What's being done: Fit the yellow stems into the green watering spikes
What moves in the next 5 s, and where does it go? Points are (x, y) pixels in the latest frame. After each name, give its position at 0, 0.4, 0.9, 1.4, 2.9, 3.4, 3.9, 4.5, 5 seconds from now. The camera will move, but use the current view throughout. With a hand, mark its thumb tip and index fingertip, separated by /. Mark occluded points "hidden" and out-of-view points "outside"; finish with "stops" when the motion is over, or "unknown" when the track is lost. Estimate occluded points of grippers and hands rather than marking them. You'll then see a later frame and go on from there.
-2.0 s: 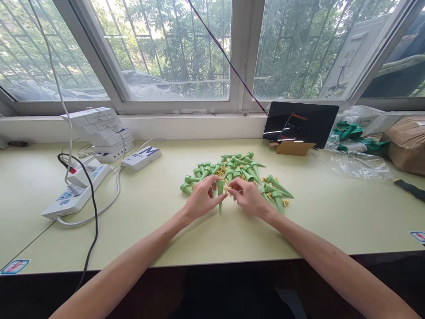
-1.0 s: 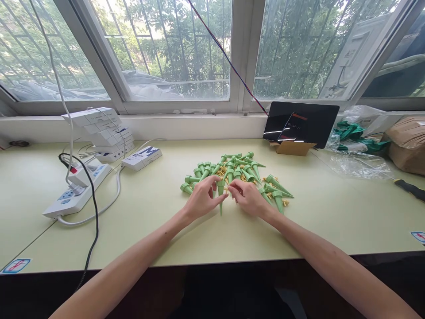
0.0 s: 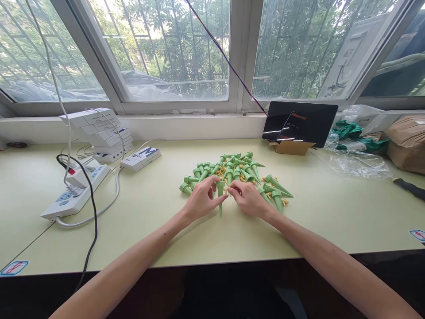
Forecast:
green watering spike: (220, 195) (220, 196) (220, 196) (221, 195) (244, 199) (250, 201) (251, 204) (252, 205) (257, 219)
right hand: (229, 188)/(232, 196) (229, 188)/(234, 197) (229, 188)/(235, 197) (226, 188)/(225, 185) (242, 187)/(245, 190) (245, 189)/(246, 192) (247, 189)/(247, 194) (246, 193)/(243, 192) (244, 183)/(244, 182)

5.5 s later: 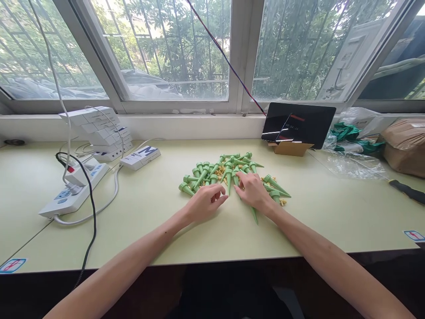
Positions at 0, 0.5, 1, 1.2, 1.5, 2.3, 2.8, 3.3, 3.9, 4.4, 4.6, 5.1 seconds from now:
green watering spike: (236, 179) (236, 179) (237, 179) (235, 181) (224, 187) (224, 186) (225, 186) (224, 188) (224, 192) (222, 192) stops
left hand: (226, 196)/(223, 199) (226, 196)/(223, 201) (225, 195)/(223, 199) (224, 189)/(223, 187) (220, 180)/(219, 178) (221, 182)/(223, 175) (222, 183)/(223, 176) (222, 183)/(224, 177) (223, 183)/(223, 179) (222, 183)/(222, 179) (222, 182)/(223, 179) (219, 179)/(221, 177)
right hand: (236, 186)/(234, 178) (238, 186)/(234, 179) (238, 183)/(237, 180) (235, 185)/(234, 180) (227, 195)/(226, 187) (225, 195)/(230, 197) (225, 196)/(233, 198) (224, 197)/(231, 199) (225, 197)/(230, 201) (239, 183)/(239, 184) (238, 189)/(238, 187) (240, 191)/(239, 188)

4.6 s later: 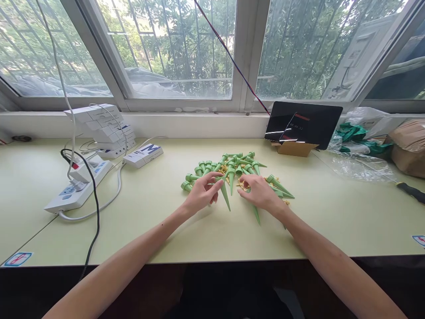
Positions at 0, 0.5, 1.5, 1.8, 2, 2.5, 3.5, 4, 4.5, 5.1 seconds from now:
small yellow stem: hidden hidden (241, 186) (239, 186) (238, 184) (238, 183) (230, 183) stops
right hand: (241, 189)/(241, 186) (243, 191)/(241, 188) (240, 190)/(241, 191) (240, 187)/(240, 193) (240, 186)/(243, 195) (241, 187)/(243, 195) (232, 183)/(230, 183) (232, 185)/(230, 184) (233, 183)/(231, 185) (232, 183)/(233, 190)

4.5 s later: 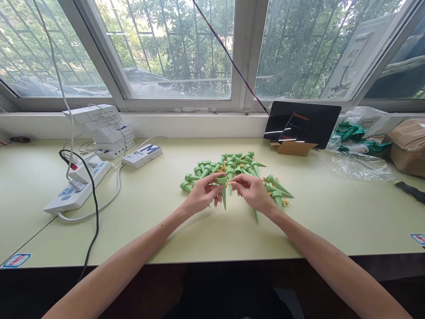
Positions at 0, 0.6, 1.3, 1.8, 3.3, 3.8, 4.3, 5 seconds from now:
right hand: (232, 183)/(230, 185) (231, 183)/(232, 190) (230, 186)/(229, 185) (230, 186)/(229, 186) (229, 187)/(236, 198) stops

